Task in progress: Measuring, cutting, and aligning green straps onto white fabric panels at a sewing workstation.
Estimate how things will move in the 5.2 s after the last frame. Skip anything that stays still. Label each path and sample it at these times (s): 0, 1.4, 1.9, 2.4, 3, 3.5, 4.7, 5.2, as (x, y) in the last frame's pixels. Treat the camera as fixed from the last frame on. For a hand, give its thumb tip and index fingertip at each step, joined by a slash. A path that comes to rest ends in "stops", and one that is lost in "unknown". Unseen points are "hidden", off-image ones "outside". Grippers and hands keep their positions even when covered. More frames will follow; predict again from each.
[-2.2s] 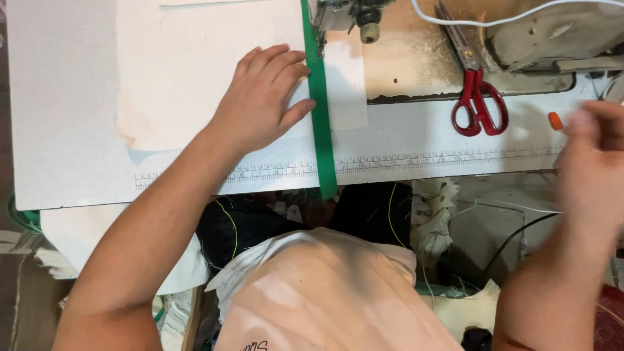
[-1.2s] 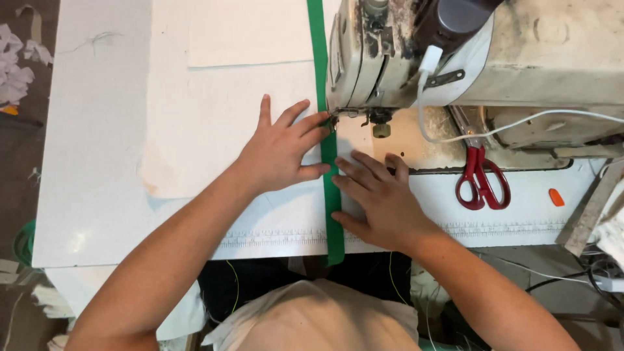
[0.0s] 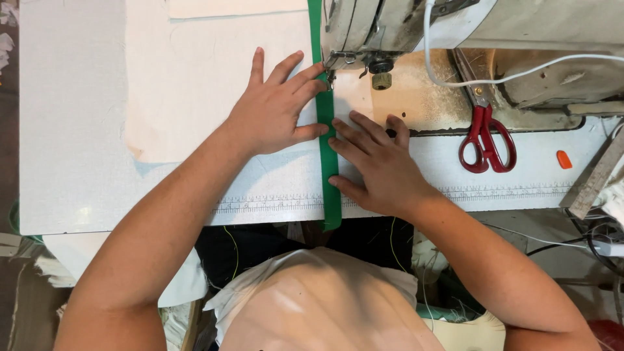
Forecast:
white fabric panel with pocket: (244, 63) (238, 53) (236, 54) (256, 53) (264, 148) (250, 144) (245, 135) (246, 137)
long green strap: (326, 112) (326, 108) (324, 107) (324, 110) (297, 96) (327, 92) (334, 80) (331, 81)
left hand: (327, 130)/(322, 89) (328, 106)/(323, 61) (327, 107)/(324, 63) (296, 13)/(290, 13) (279, 125)/(246, 89) (312, 127)/(320, 98) (310, 115)/(320, 83) (310, 116)/(319, 88)

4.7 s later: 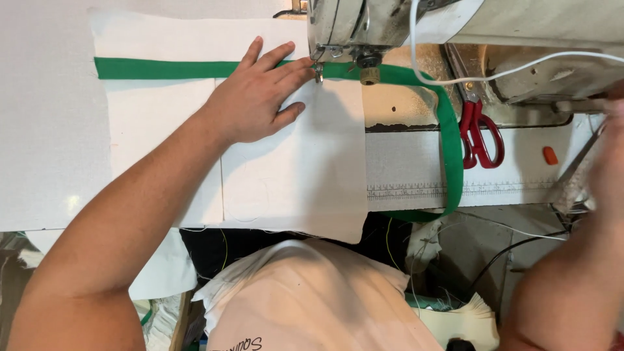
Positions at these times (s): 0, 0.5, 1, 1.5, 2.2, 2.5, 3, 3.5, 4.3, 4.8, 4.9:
white fabric panel with pocket: (234, 127) (235, 129) (236, 129) (279, 157) (378, 157) (382, 154) (379, 150) (380, 149) (377, 128) (379, 124) (378, 120)
long green strap: (327, 70) (324, 71) (302, 68) (280, 90) (311, 127) (313, 131) (312, 137) (312, 131) (312, 124) (312, 119) (312, 115)
left hand: (302, 106)/(312, 73) (302, 107)/(312, 78) (253, 70)/(269, 46) (209, 121)/(240, 107) (318, 159)/(311, 109) (319, 145)/(308, 102) (307, 154)/(300, 112) (321, 194)/(312, 138) (319, 214)/(312, 167) (320, 210)/(317, 153) (319, 206)/(316, 149)

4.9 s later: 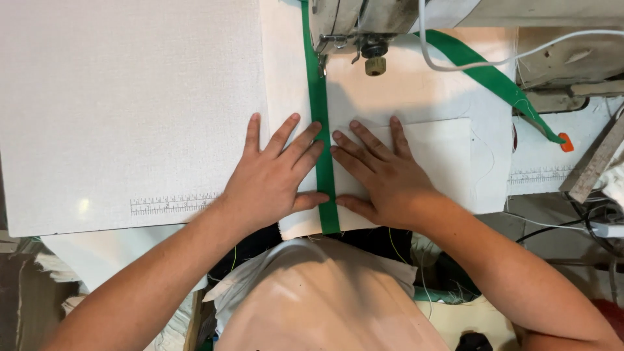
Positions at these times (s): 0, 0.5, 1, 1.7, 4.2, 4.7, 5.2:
white fabric panel with pocket: (386, 109) (383, 86) (385, 86) (383, 56) outside (88, 71) (90, 142)
long green strap: (318, 107) (318, 105) (319, 101) (317, 84) outside (45, 140) (185, 161)
red-handled scissors: (479, 140) (479, 140) (479, 140) (479, 140) (479, 140) (492, 96) (443, 119)
left hand: (329, 200)/(323, 142) (324, 159)/(316, 103) (327, 182)/(316, 126) (324, 141)/(314, 76) outside (164, 106)/(126, 58) (216, 154)/(167, 98)
right hand: (337, 201)/(333, 149) (332, 163)/(328, 110) (347, 198)/(333, 180) (338, 166)/(326, 139) unknown

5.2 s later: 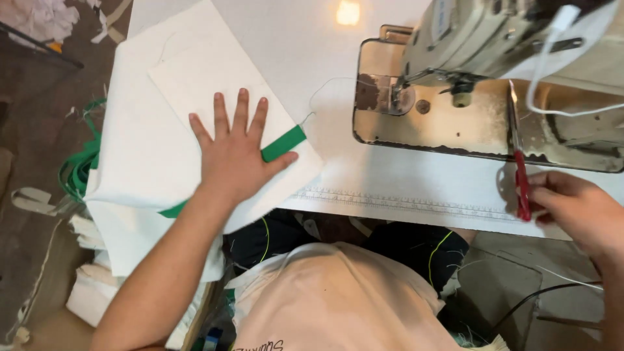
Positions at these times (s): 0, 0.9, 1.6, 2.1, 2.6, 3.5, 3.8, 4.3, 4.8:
white fabric panel with pocket: (195, 122) (183, 133) (162, 133) (201, 89) (269, 65) (286, 107) (286, 111) (290, 105) (290, 105)
long green strap: (268, 153) (276, 160) (249, 139) (230, 124) (322, 114) (354, 215) (352, 181) (355, 166) (355, 205)
red-handled scissors: (519, 156) (328, 175) (524, 155) (548, 144) stops
left hand: (299, 152)/(265, 99) (302, 165)/(256, 109) (281, 137)/(264, 97) (267, 58)/(262, 23) outside (273, 321)/(258, 330) (309, 162)/(313, 136) (268, 231)/(243, 147) (247, 284)/(255, 274)
right hand: (520, 189)/(520, 192) (336, 215)/(373, 219) (497, 180)/(506, 194) (437, 99)/(485, 84) (494, 91)/(488, 105) (327, 308)/(319, 249) (311, 237)/(328, 221) (313, 225)/(316, 224) (405, 201)/(380, 170)

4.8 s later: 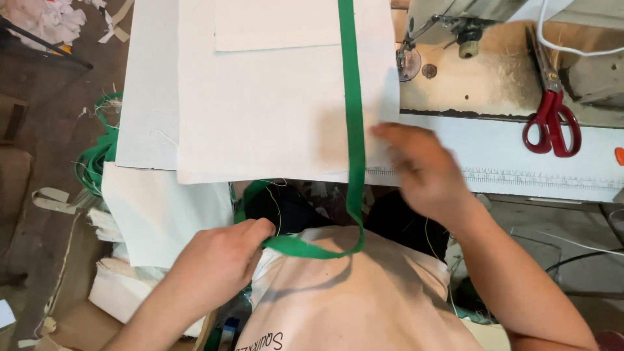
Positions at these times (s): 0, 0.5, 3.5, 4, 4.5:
long green strap: (356, 171) (358, 187) (350, 107) stops
left hand: (253, 252)/(261, 242) (273, 298)/(272, 281) unknown
right hand: (406, 163)/(378, 132) (331, 270)/(329, 266) (358, 167)/(343, 163) (343, 184)/(344, 169) (342, 185)/(345, 168)

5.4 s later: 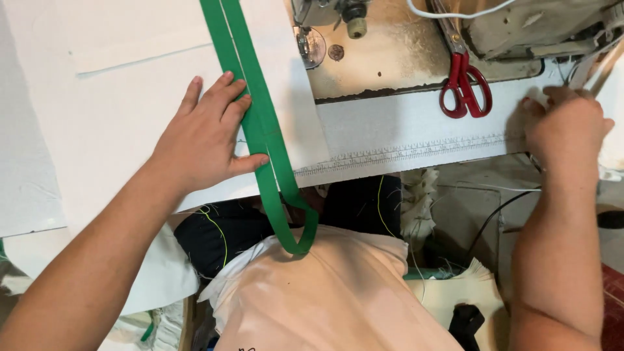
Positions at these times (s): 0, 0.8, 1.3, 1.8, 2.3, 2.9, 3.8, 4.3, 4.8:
white fabric panel with pocket: (171, 88) (167, 99) (167, 99) (167, 99) (167, 99) (147, 119) (334, 136) (353, 128) (355, 122)
long green strap: (260, 122) (254, 116) (257, 117) (252, 110) (256, 118) (233, 122) (313, 151) (293, 137) (295, 135)
orange tailor's chalk: hidden (235, 134) (231, 137) (218, 143) (495, 99) (495, 110) stops
left hand: (267, 160)/(244, 98) (266, 160)/(244, 98) (267, 162)/(245, 97) (270, 162)/(246, 96) (267, 163)/(248, 98) (214, 77)/(192, 44) (325, 168)/(317, 130) (310, 177)/(301, 138) (278, 138)/(259, 100)
right hand: (530, 99)/(540, 97) (267, 134)/(256, 132) (257, 132)/(254, 135) (240, 131)/(239, 143) (505, 102)/(504, 99) (192, 38)/(175, 2) (374, 135)/(382, 101) (356, 118)/(359, 80) (301, 133)/(297, 103)

